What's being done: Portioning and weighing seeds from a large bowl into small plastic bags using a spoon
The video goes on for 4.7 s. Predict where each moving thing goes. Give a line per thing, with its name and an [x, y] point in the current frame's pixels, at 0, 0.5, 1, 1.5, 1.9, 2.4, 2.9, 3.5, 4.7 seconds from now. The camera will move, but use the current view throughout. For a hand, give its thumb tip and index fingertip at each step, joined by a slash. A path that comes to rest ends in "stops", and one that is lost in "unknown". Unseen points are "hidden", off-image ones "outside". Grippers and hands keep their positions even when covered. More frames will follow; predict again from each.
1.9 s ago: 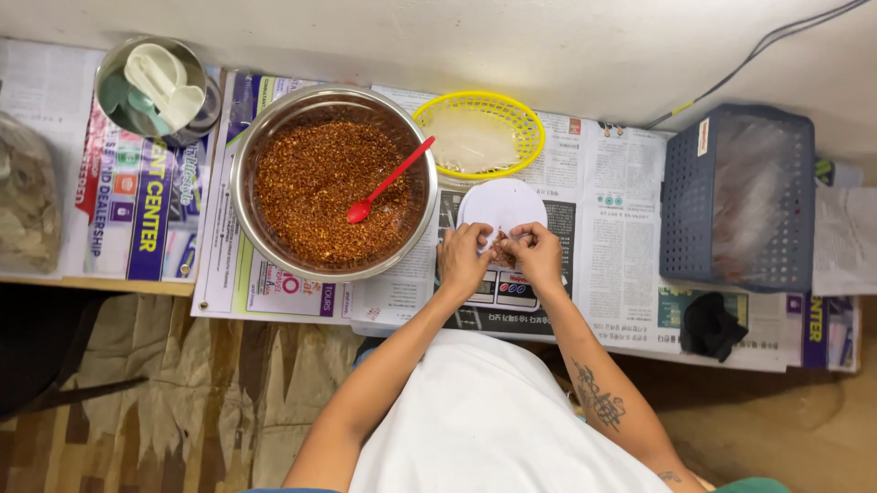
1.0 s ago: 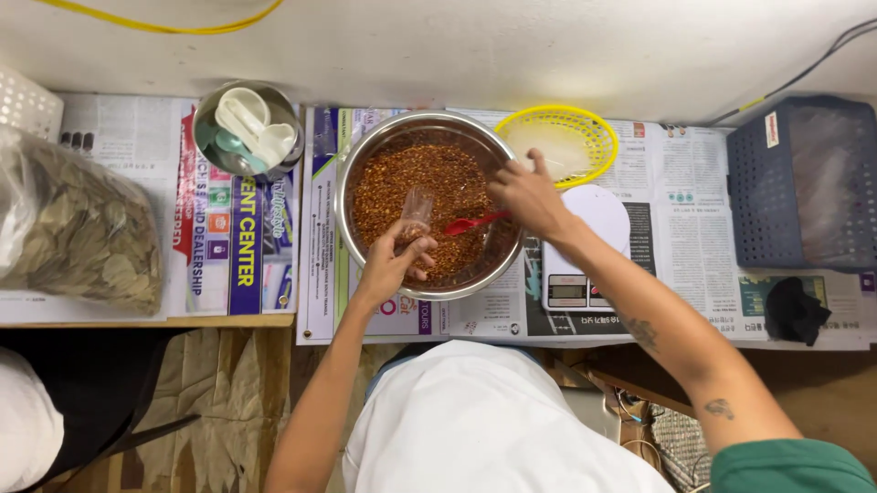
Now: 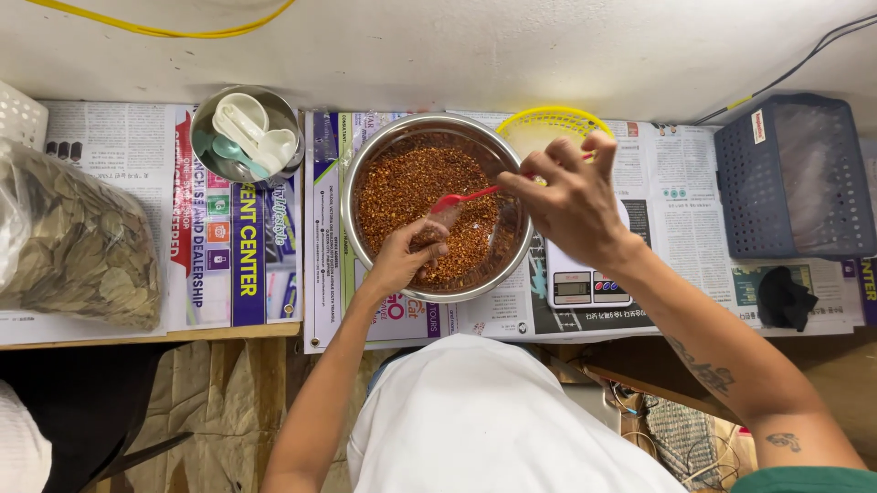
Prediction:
red plastic spoon: [482, 193] [480, 221] [520, 176] [489, 240] [505, 237] stops
small clear plastic bag: [436, 227] [438, 239] [394, 201] [455, 216] [546, 204] [682, 222] [831, 211] [687, 225] [594, 219]
left hand: [448, 251]/[445, 238] [446, 256]/[445, 246] [406, 228]/[401, 201] [467, 225]/[470, 211] [542, 221]/[537, 202] [670, 217]/[667, 212] [823, 207]/[820, 204] [688, 210]/[680, 208] [531, 325]/[542, 316]
right hand: [516, 181]/[501, 183] [495, 220]/[497, 216] [544, 183]/[539, 174] [505, 250]/[507, 224] [552, 209]/[553, 208] [690, 222]/[695, 213] [847, 208]/[846, 203] [690, 226]/[688, 217] [679, 268]/[677, 271]

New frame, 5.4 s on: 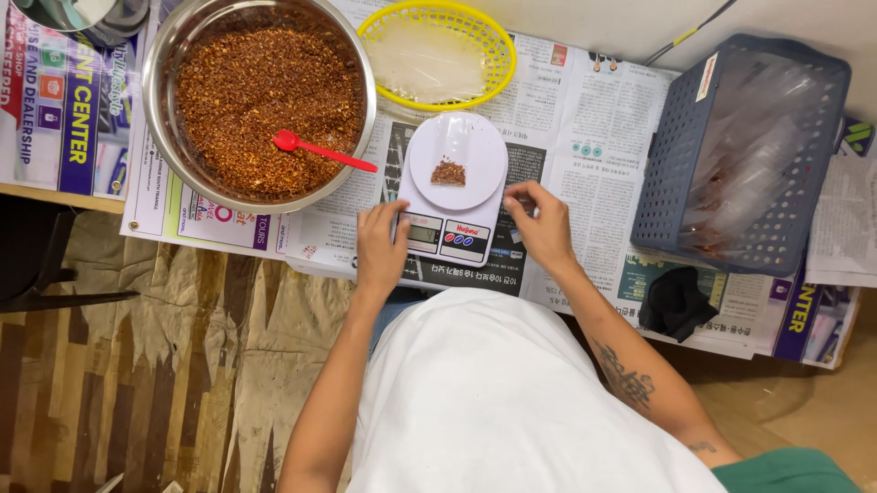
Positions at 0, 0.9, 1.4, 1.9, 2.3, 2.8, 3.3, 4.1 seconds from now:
red plastic spoon: [325, 152] [325, 152] [334, 122] [332, 111] [265, 106] [306, 151] [319, 152] [319, 152]
small clear plastic bag: [449, 156] [313, 166] [168, 136] [201, 118] [229, 129] [217, 105] [306, 146] [454, 173]
left hand: [404, 220]/[409, 205] [317, 182]/[331, 172] [188, 165]/[186, 144] [212, 155]/[208, 128] [236, 167]/[238, 131] [228, 139]/[232, 107] [298, 151]/[299, 150] [436, 169]/[436, 165]
right hand: [507, 201]/[505, 194] [350, 139]/[341, 128] [346, 124]/[339, 122] [319, 121]/[314, 109] [229, 98]/[222, 95] [275, 151]/[275, 118] [302, 157]/[305, 147] [467, 175]/[472, 169]

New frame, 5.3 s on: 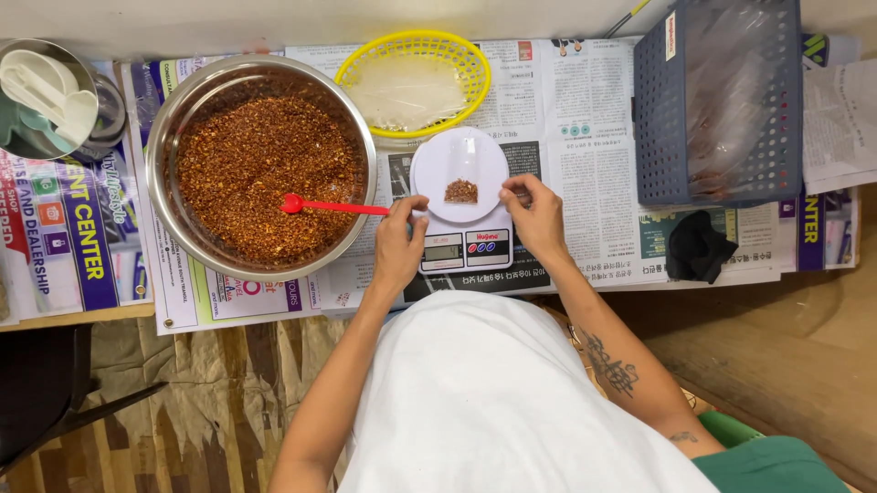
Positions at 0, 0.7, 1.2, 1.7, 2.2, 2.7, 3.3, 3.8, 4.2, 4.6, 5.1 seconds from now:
red plastic spoon: [336, 207] [336, 207] [323, 195] [338, 187] [286, 177] [279, 189] [323, 197] stops
small clear plastic bag: [463, 175] [431, 183] [216, 230] [209, 224] [244, 205] [264, 208] [227, 195] [392, 199] [466, 194] [459, 188] [464, 179]
left hand: [423, 219]/[427, 203] [426, 192]/[426, 185] [237, 239]/[236, 229] [233, 232]/[216, 213] [258, 232]/[242, 207] [279, 237]/[264, 211] [211, 193]/[241, 196] [381, 207]/[378, 202] [453, 197]/[453, 183] [442, 188]/[432, 175] [384, 272]/[397, 263]
right hand: [504, 193]/[504, 186] [429, 186]/[433, 171] [336, 200]/[327, 189] [338, 195]/[331, 188] [283, 189]/[281, 181] [265, 198]/[262, 194] [321, 218]/[317, 201] [389, 213]/[391, 198] [477, 187]/[476, 172] [471, 187]/[476, 182] [533, 244]/[529, 249]

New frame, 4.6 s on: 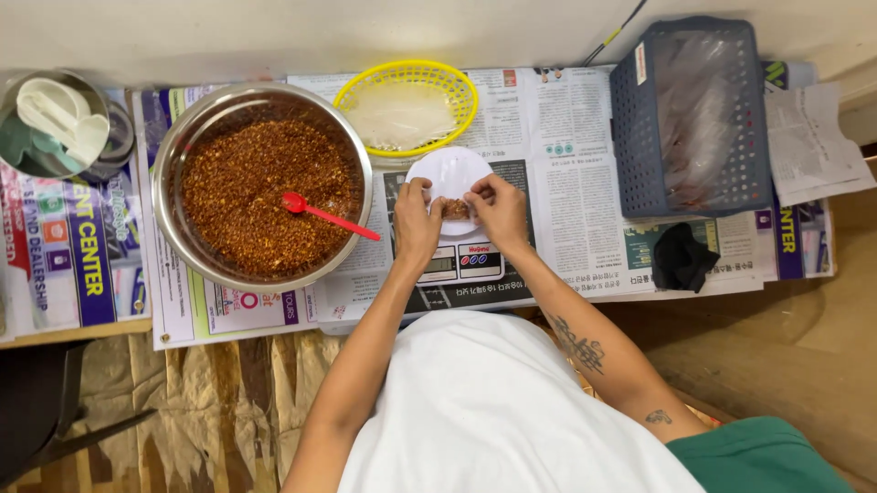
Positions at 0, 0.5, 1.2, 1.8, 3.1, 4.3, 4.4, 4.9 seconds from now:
small clear plastic bag: [455, 200] [459, 191] [449, 204] [696, 153] [677, 169] hidden hidden hidden
small clear plastic bag: hidden hidden hidden hidden hidden [452, 170] [438, 177] [327, 251]
left hand: [438, 199]/[429, 187] [383, 279]/[395, 271] [441, 216]/[426, 184] [514, 206]/[524, 229] [428, 127]/[438, 115] [428, 152]/[431, 148] [422, 162]/[423, 159] [334, 247]/[329, 244]
right hand: [466, 198]/[470, 193] [526, 252]/[523, 256] [454, 206]/[479, 175] [692, 148]/[693, 145] [707, 113]/[740, 78] [457, 156]/[459, 130] [439, 171]/[440, 157] [345, 259]/[347, 244]

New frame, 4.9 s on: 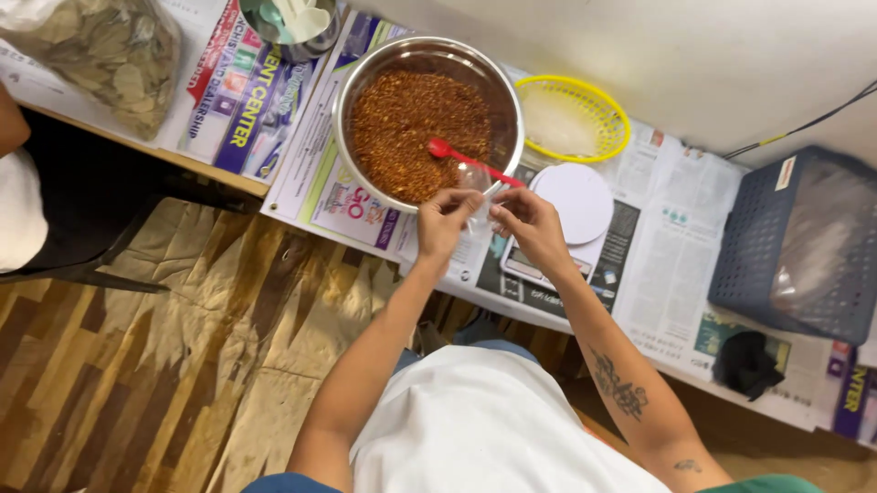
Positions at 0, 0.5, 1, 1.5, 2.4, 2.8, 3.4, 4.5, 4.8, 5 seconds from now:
red plastic spoon: [474, 164] [459, 159] [503, 131] [447, 137] [499, 87] [461, 71] [484, 65] [498, 98] [501, 106] [491, 133]
small clear plastic bag: [476, 196] [369, 151] [382, 132] [403, 123] [421, 115] [428, 104] [414, 74] [400, 116] [408, 116] [408, 101]
left hand: [486, 194]/[479, 192] [379, 153]/[371, 156] [388, 133]/[402, 130] [417, 136]/[416, 112] [437, 144]/[428, 106] [438, 130]/[432, 110] [421, 97]/[416, 80] [405, 104]/[413, 101] [414, 106]/[420, 110] [417, 108]/[418, 103]
right hand: [489, 209]/[494, 198] [474, 166]/[471, 160] [511, 116]/[516, 122] [440, 138]/[442, 139] [505, 91]/[508, 94] [477, 72]/[475, 74] [534, 109]/[536, 115] unknown

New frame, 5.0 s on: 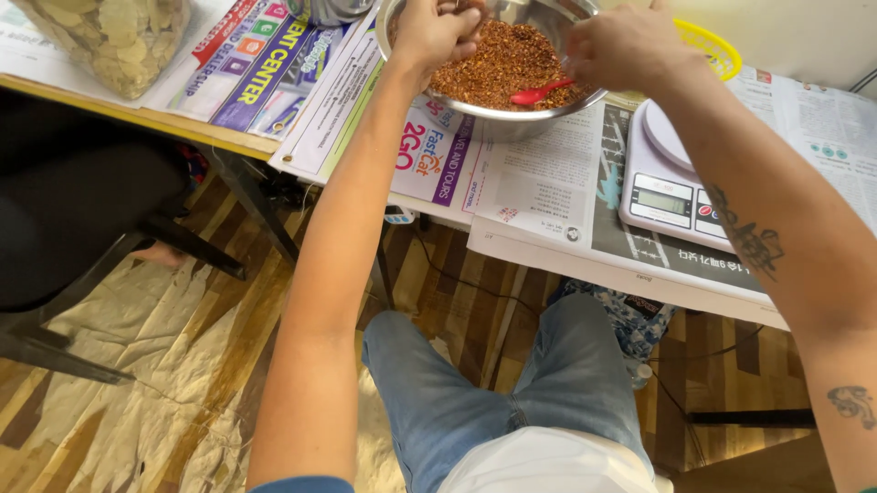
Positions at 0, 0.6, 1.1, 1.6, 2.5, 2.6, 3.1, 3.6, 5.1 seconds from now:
small clear plastic bag: [463, 14] [521, 31] outside [740, 18] [740, 130] [736, 137] [705, 148] [722, 119] [708, 105]
left hand: [477, 13]/[479, 9] [519, 18]/[522, 13] outside outside [713, 131]/[719, 114] [707, 141]/[710, 127] [671, 158]/[673, 150] [658, 128]/[655, 143] [727, 131]/[702, 101]
right hand: [572, 60]/[565, 58] [526, 27]/[540, 27] outside [732, 47]/[748, 24] [744, 143]/[745, 132] [740, 149]/[739, 138] [714, 161]/[725, 150] [790, 183]/[796, 183] [712, 110]/[701, 112]

